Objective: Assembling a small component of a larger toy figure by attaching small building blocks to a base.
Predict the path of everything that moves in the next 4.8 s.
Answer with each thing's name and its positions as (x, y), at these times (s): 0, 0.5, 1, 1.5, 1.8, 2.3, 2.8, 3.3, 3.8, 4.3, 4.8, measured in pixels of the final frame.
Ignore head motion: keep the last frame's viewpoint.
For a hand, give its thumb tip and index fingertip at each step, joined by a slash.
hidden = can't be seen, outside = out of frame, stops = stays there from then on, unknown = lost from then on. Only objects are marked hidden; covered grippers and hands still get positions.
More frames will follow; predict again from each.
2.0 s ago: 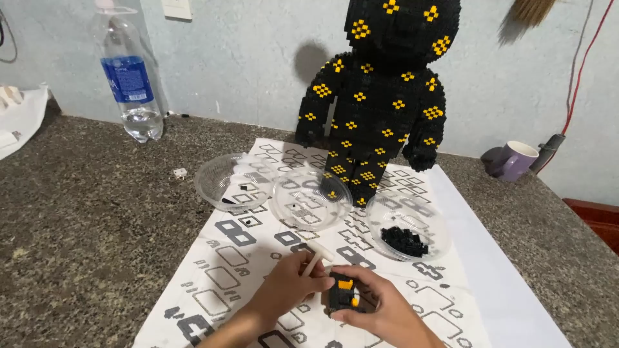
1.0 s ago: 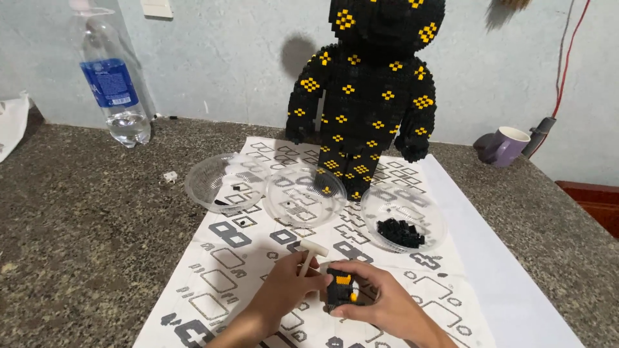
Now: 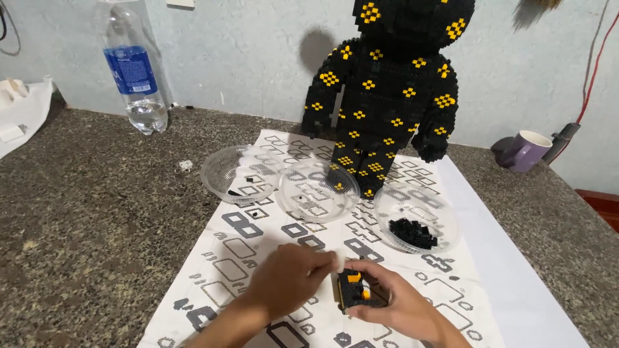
black and yellow block assembly: (351, 289) (351, 291) (352, 291) (352, 292) (351, 289) (352, 290) (357, 270) (350, 273) (347, 274) (346, 274) (348, 267)
small white plastic hammer: (337, 262) (341, 262) (340, 273) (339, 272) (341, 255) (324, 239) hidden hidden hidden hidden hidden
left hand: (337, 263)/(334, 265) (339, 267)/(341, 264) (337, 277)/(339, 275) (339, 274)/(337, 274) (338, 263)/(343, 257) (325, 249)/(319, 256) (318, 251)/(321, 246) (334, 261)/(338, 254) (334, 255)/(340, 250) stops
right hand: (351, 314)/(343, 269) (348, 313)/(339, 270) (352, 314)/(342, 268) (349, 316)/(340, 270) (348, 313)/(345, 269) (347, 317)/(338, 268) (346, 298)/(358, 244) (340, 309)/(356, 242) (359, 275)/(343, 272) (357, 276)/(343, 270) (363, 270)/(348, 268)

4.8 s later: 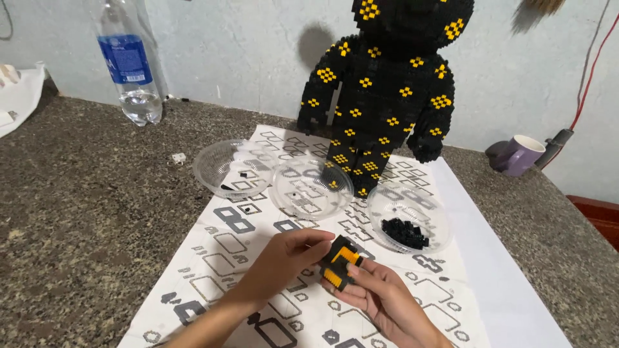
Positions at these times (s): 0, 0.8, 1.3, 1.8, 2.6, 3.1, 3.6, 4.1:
black and yellow block assembly: (340, 263) (345, 262) (348, 266) (338, 271) (338, 273) stops
left hand: (326, 248)/(333, 242) (331, 287)/(340, 239) (325, 294)/(336, 241) (333, 267)/(338, 254) (329, 264)/(339, 245) (330, 264)/(340, 249) (337, 266)/(339, 265) (333, 251)/(342, 255)
right hand: (355, 266)/(341, 264) (379, 247)/(353, 253) (370, 252)/(342, 247) (358, 263)/(336, 250) (359, 261)/(338, 257) (358, 263)/(335, 259) (352, 269)/(341, 288) (351, 266)/(330, 260)

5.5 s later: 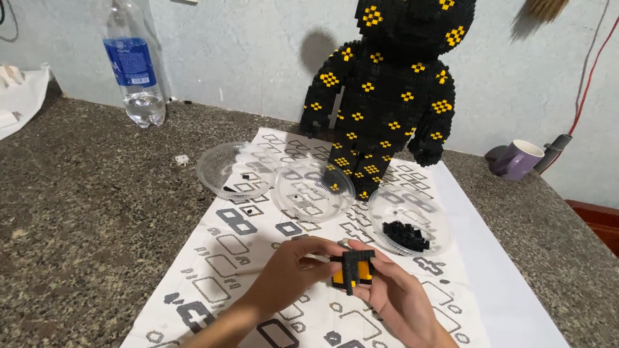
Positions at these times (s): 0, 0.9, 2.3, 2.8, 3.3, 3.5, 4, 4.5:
black and yellow block assembly: (352, 270) (350, 273) (344, 287) (347, 291) (356, 302) stops
small black building block: hidden hidden hidden (423, 252) (361, 260) (359, 261) (350, 270) (337, 262)
left hand: (337, 268)/(342, 259) (330, 259)/(337, 259) (329, 272)/(330, 272) (332, 276)/(333, 275) (341, 277)/(339, 283) (342, 276)/(339, 281) (356, 280)/(352, 267) (335, 269)/(340, 260)
right hand: (377, 258)/(350, 246) (371, 259)/(352, 250) (406, 264)/(414, 255) (416, 250)/(424, 247) (370, 263)/(365, 262) (371, 260)/(362, 257) (361, 270)/(357, 261) (359, 280)/(350, 271)

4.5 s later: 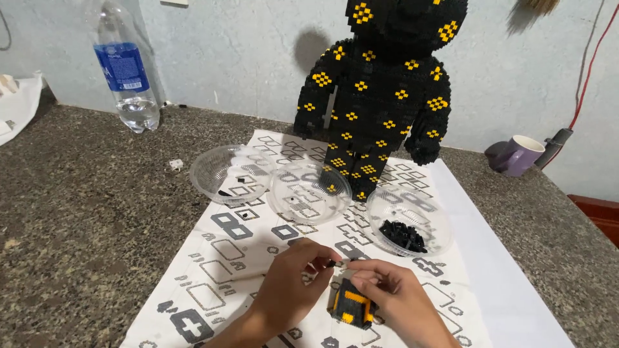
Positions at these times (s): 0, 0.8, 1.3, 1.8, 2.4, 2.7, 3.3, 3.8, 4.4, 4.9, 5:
black and yellow block assembly: (352, 304) (338, 295) (338, 297) (339, 297) (335, 297) stops
small white plastic hammer: (250, 276) (250, 276) (250, 276) (250, 276) (250, 276) (250, 276) hidden hidden (288, 256) (338, 254) (343, 258)
left hand: (331, 270)/(335, 261) (331, 278)/(334, 268) (336, 287)/(339, 277) (338, 284)/(339, 275) (325, 285)/(343, 270) (328, 276)/(334, 266) (309, 251)/(306, 252) (289, 270)/(285, 254) (295, 265)/(286, 252) (320, 259)/(324, 255) (324, 264)/(331, 255)
right hand: (355, 280)/(347, 270) (355, 285)/(348, 265) (354, 293)/(347, 265) (354, 289)/(346, 264) (352, 279)/(347, 263) (347, 276)/(341, 259) (348, 277)/(343, 264) (349, 277)/(344, 264) (348, 279)/(344, 265) (350, 290)/(345, 260) (349, 295)/(342, 259)

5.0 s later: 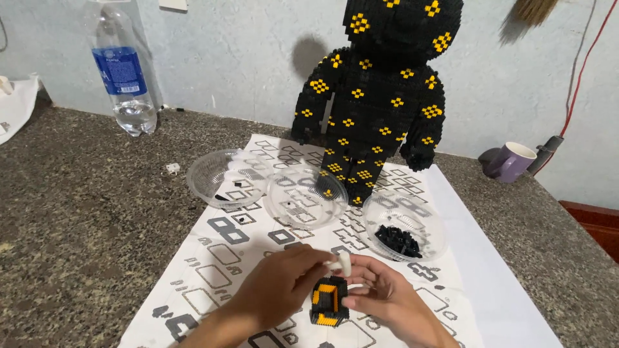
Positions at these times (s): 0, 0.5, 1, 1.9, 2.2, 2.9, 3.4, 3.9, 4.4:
black and yellow block assembly: (329, 301) (330, 301) (328, 302) (329, 303) (333, 296) (339, 293) stops
small white plastic hammer: (340, 263) (345, 261) (332, 266) (338, 262) (319, 242) (330, 263) stops
left hand: (322, 269)/(329, 260) (321, 270)/(333, 260) (315, 273)/(320, 272) (321, 269)/(328, 267) (314, 249)/(319, 239) (321, 286)/(324, 268) (319, 289)/(322, 271) (321, 298)/(327, 276) (327, 285)/(328, 271)
right hand: (347, 300)/(340, 264) (341, 325)/(339, 258) (341, 327)/(336, 257) (342, 324)/(339, 256) (364, 311)/(343, 257) (362, 275)/(346, 268) (348, 316)/(337, 260) (349, 293)/(343, 262) (356, 289)/(341, 268)

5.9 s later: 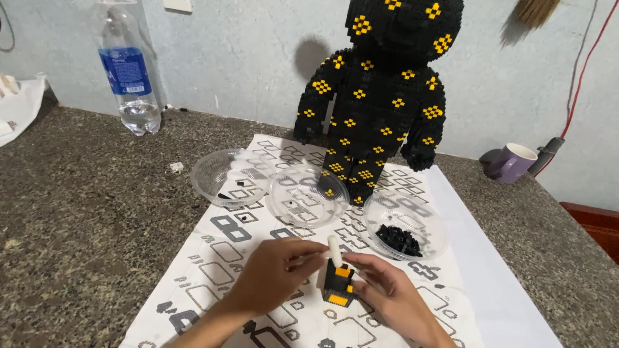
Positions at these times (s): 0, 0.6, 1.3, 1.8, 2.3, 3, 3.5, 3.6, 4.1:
small white plastic hammer: (333, 251) (331, 281) (334, 277) (334, 268) (333, 277) (340, 265) (332, 274) (331, 260) hidden
left hand: (324, 261)/(325, 250) (319, 280)/(319, 280) (322, 282)/(325, 276) (321, 278)/(328, 266) (322, 284)/(326, 279) (324, 273)/(330, 269) (322, 282)/(326, 269) (316, 267)/(320, 259) (313, 279)/(322, 255)
right hand: (357, 288)/(348, 265) (338, 308)/(335, 260) (341, 305)/(340, 261) (340, 305)/(341, 268) (340, 303)/(339, 260) (337, 302)/(342, 261) (336, 304)/(339, 253) (336, 304)/(340, 256) (336, 297)/(348, 245)

